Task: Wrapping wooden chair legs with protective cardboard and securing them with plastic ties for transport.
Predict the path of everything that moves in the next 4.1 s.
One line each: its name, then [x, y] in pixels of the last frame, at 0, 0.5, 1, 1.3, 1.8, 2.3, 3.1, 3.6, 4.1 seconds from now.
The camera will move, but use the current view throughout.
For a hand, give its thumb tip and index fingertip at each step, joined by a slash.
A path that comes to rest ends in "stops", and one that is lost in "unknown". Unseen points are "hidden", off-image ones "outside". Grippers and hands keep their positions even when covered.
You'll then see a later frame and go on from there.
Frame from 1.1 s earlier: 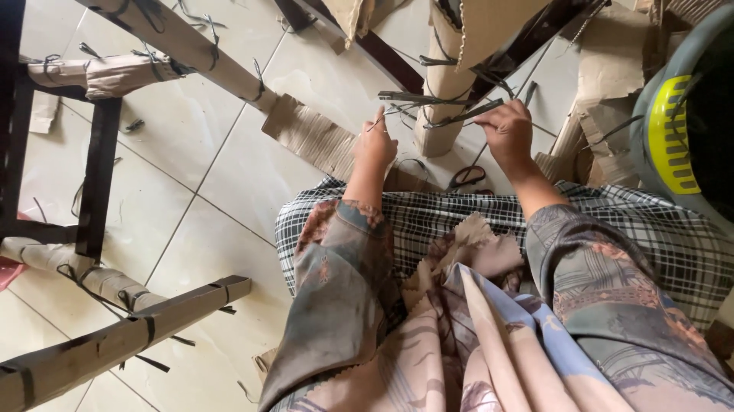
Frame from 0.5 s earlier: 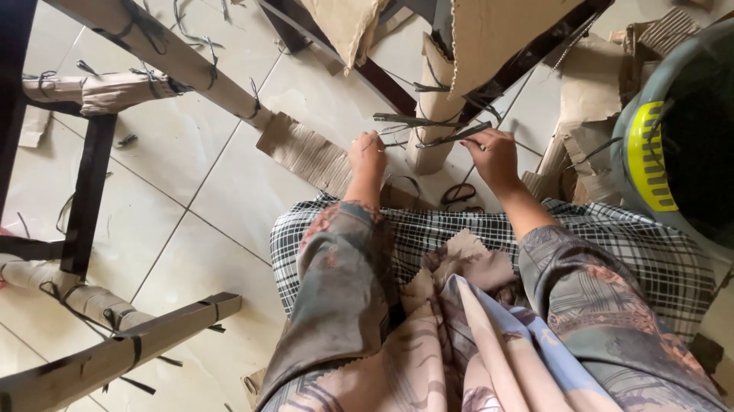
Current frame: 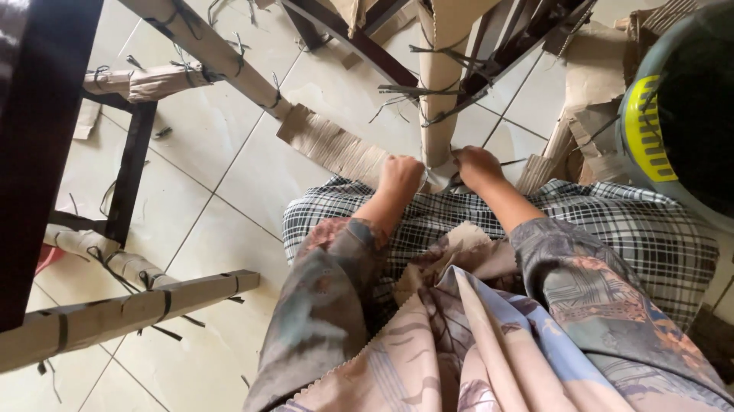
black plastic tie: [425, 176] [429, 175] [431, 164] [427, 159] [435, 159] [438, 158] [432, 155] stops
left hand: [413, 174]/[416, 178] [431, 172]/[436, 171] [426, 159]/[434, 158] [429, 156]/[431, 151] [429, 156]/[427, 147] [436, 158]/[438, 163] [405, 130]/[409, 132] [409, 122]/[419, 128] [424, 151]/[423, 153]
right hand: [454, 162]/[452, 161] [435, 188]/[436, 189] [425, 167]/[431, 159] [428, 162]/[433, 161] [434, 166]/[433, 166] [440, 165]/[435, 162] [448, 163]/[448, 161] [454, 157]/[452, 158] [446, 163]/[446, 160]

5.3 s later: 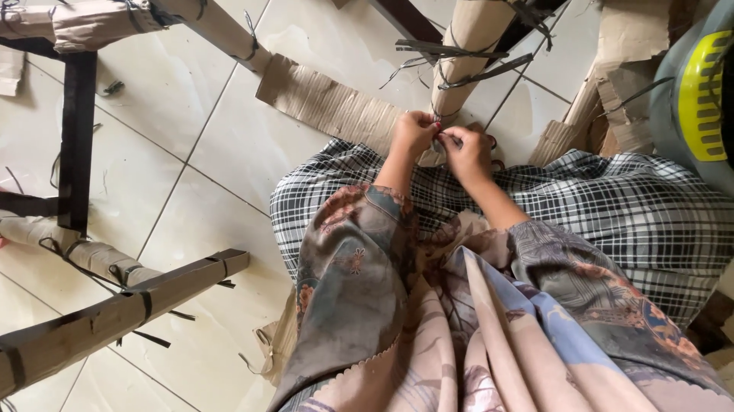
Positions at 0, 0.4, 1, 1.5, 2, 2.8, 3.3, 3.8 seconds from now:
left hand: [439, 127]/[438, 122] [438, 123]/[436, 123] [436, 125]/[434, 123] [435, 128]/[435, 124] [438, 123]/[435, 120] [435, 123]/[434, 121] [429, 122]/[432, 124] [417, 110]/[406, 107]
right hand: [440, 136]/[440, 134] [441, 127]/[441, 117] [439, 122]/[445, 118] [435, 120]/[439, 122] [438, 123]/[438, 125] [437, 123]/[441, 117] [433, 122]/[442, 119] [443, 123]/[452, 124]

